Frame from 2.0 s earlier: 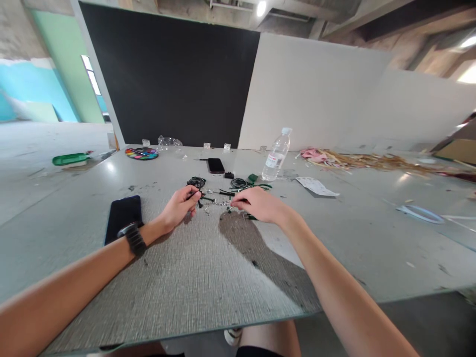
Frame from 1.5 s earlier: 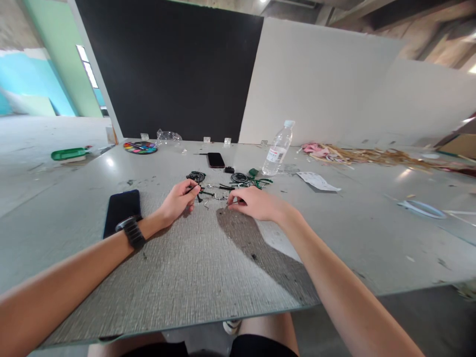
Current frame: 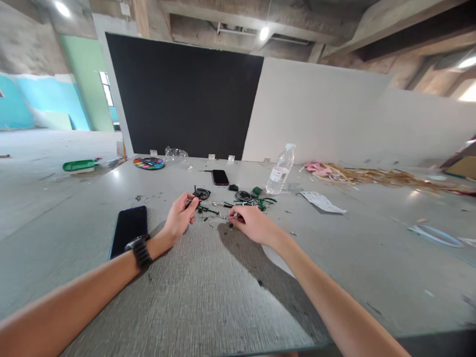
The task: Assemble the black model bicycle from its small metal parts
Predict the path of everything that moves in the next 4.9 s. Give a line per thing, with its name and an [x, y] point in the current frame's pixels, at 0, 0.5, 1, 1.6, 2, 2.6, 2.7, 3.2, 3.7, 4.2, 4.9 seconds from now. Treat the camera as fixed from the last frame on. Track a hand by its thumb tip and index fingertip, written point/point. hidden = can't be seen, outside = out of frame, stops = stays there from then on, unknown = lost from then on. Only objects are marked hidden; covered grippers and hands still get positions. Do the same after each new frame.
black model bicycle fork with mudguard: [192, 201] [184, 195] [187, 196] [192, 198] [197, 199] [197, 200] [197, 199] [198, 201] stops
small black-handled screwdriver: [237, 216] [226, 219] [215, 220] [216, 230] [227, 224] [227, 221] [228, 220] [227, 225] stops
right hand: [230, 219]/[230, 222] [222, 222]/[219, 222] [216, 220]/[207, 220] [214, 229]/[208, 230] [219, 230]/[209, 228] [222, 225]/[210, 225] [225, 226]/[210, 222] [226, 230]/[210, 226] [223, 232]/[211, 226] [224, 229]/[210, 227] [223, 235]/[210, 230]

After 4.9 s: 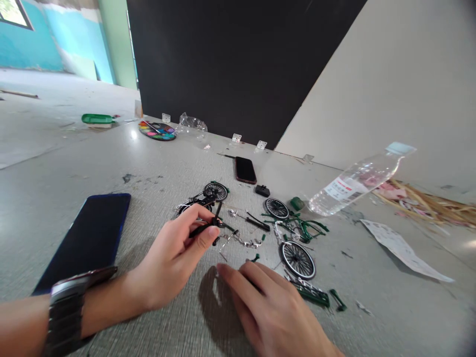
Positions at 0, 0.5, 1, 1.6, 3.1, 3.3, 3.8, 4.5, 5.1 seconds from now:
black model bicycle fork with mudguard: [212, 223] [213, 223] [212, 223] [220, 233] [231, 261] [231, 261] [230, 258] [232, 263] [232, 265]
small black-handled screwdriver: [252, 277] [255, 283] [253, 281] [279, 282] [275, 283] [278, 284] [271, 278] [275, 287] [277, 289]
left hand: [216, 227]/[214, 231] [217, 225]/[215, 229] [216, 225]/[215, 229] [225, 235]/[223, 237] [231, 265]/[226, 270] [231, 264]/[226, 270] [232, 262]/[225, 269] [231, 267]/[228, 272] [230, 271]/[226, 275]
right hand: [239, 291]/[218, 271] [238, 288]/[215, 266] [241, 290]/[215, 270] [259, 265]/[242, 252] [258, 275]/[247, 267] [258, 269]/[249, 270] [257, 272]/[251, 267] [260, 271]/[250, 277] [254, 275]/[250, 284]

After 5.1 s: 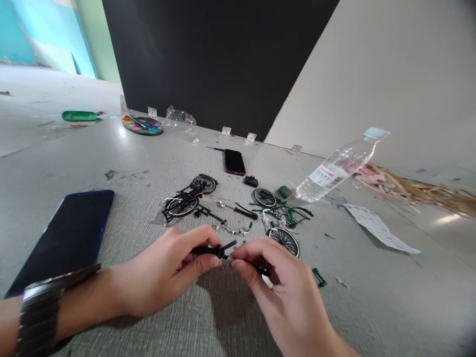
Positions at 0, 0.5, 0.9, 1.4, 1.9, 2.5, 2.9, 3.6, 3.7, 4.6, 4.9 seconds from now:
black model bicycle fork with mudguard: [217, 251] [216, 240] [209, 221] [211, 226] [205, 224] [223, 265] [229, 257] [228, 254] [229, 253] [249, 224] [249, 224]
black model bicycle frame with rear wheel: [183, 201] [183, 201] [183, 201] [183, 201] [183, 201] [183, 201] [183, 201] [185, 201] [184, 200] [202, 233] [198, 232]
small black-handled screwdriver: [259, 269] [259, 255] [246, 257] [239, 267] [244, 248] [254, 287] [258, 291] [260, 281] [262, 281] [281, 253] [280, 256]
left hand: [215, 257]/[212, 261] [217, 243]/[214, 246] [210, 218]/[211, 227] [208, 217]/[211, 222] [213, 226]/[209, 222] [224, 271]/[223, 264] [219, 234]/[222, 231] [191, 210]/[186, 179] [190, 209]/[186, 184] [213, 227]/[208, 222] [209, 214]/[204, 220]
right hand: [238, 258]/[234, 267] [237, 250]/[236, 256] [240, 257]/[228, 255] [229, 271]/[223, 269] [242, 254]/[228, 241] [227, 276]/[229, 268] [233, 267]/[230, 253] [234, 265]/[230, 253] [235, 264]/[231, 251] [253, 232]/[250, 228] [252, 232]/[250, 229]

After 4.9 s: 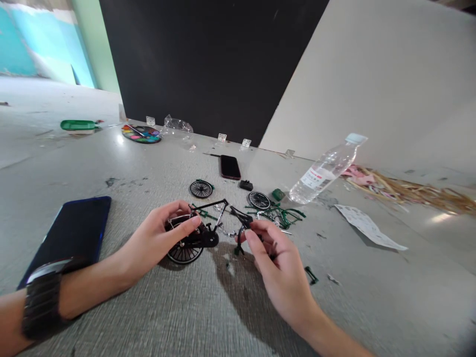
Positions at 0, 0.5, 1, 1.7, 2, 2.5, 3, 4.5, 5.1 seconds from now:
black model bicycle fork with mudguard: [243, 225] [242, 225] [224, 243] [229, 250] stops
black model bicycle frame with rear wheel: [195, 233] [194, 231] [186, 218] [182, 210] [179, 210] [181, 213] [183, 216] [189, 222] [187, 223]
small black-handled screwdriver: [271, 253] [270, 255] [253, 265] [264, 262] [265, 264] [278, 231] [277, 250] hidden hidden
left hand: [205, 216]/[200, 222] [201, 214]/[197, 222] [189, 200]/[187, 211] [186, 203]/[179, 201] [182, 206]/[177, 203] [187, 205]/[179, 203] [188, 206]/[181, 204] [194, 214]/[187, 214] [192, 212]/[185, 209]
right hand: [245, 232]/[244, 230] [245, 234]/[242, 232] [239, 246]/[232, 236] [256, 234]/[240, 223] [257, 230]/[245, 224] [275, 226]/[269, 227] [267, 266]/[273, 258] [285, 216]/[273, 214] [257, 240]/[250, 230]

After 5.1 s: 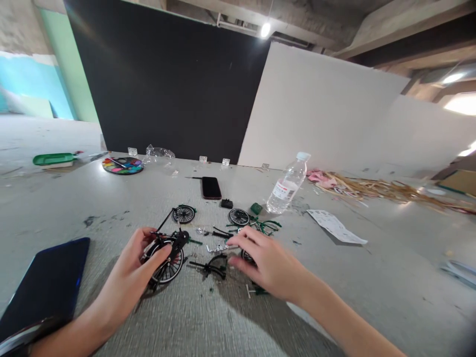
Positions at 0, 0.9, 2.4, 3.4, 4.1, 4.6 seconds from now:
left hand: [170, 240]/[164, 238] [171, 240]/[165, 238] [171, 238]/[165, 240] [179, 251]/[166, 239] [177, 244]/[164, 233] [176, 244]/[164, 235]
right hand: [233, 258]/[228, 248] [227, 270]/[222, 269] [236, 258]/[226, 264] [236, 259]/[220, 260] [212, 293]/[198, 282] [240, 257]/[222, 243]

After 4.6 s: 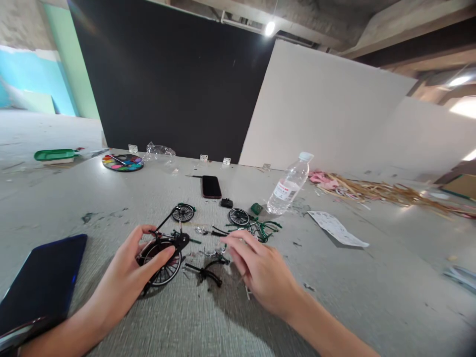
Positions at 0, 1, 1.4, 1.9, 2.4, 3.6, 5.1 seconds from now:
black model bicycle fork with mudguard: [205, 272] [205, 272] [196, 267] [202, 254] [202, 255] [205, 264] hidden
black model bicycle frame with rear wheel: [164, 254] [160, 245] [164, 245] [163, 246] [164, 251] [164, 256] [161, 258]
small black-handled screwdriver: [246, 286] [242, 276] [227, 319] [227, 299] [227, 300] [235, 273] hidden
left hand: [174, 243]/[162, 233] [166, 234]/[159, 232] [160, 228]/[161, 232] [160, 225]/[160, 233] [171, 239]/[163, 234] [176, 245]/[172, 230] [170, 247]/[181, 240]
right hand: [239, 257]/[220, 243] [238, 252]/[225, 242] [214, 290]/[200, 272] [218, 283]/[203, 262] [218, 281]/[202, 261] [227, 263]/[215, 259] [184, 216]/[185, 205]

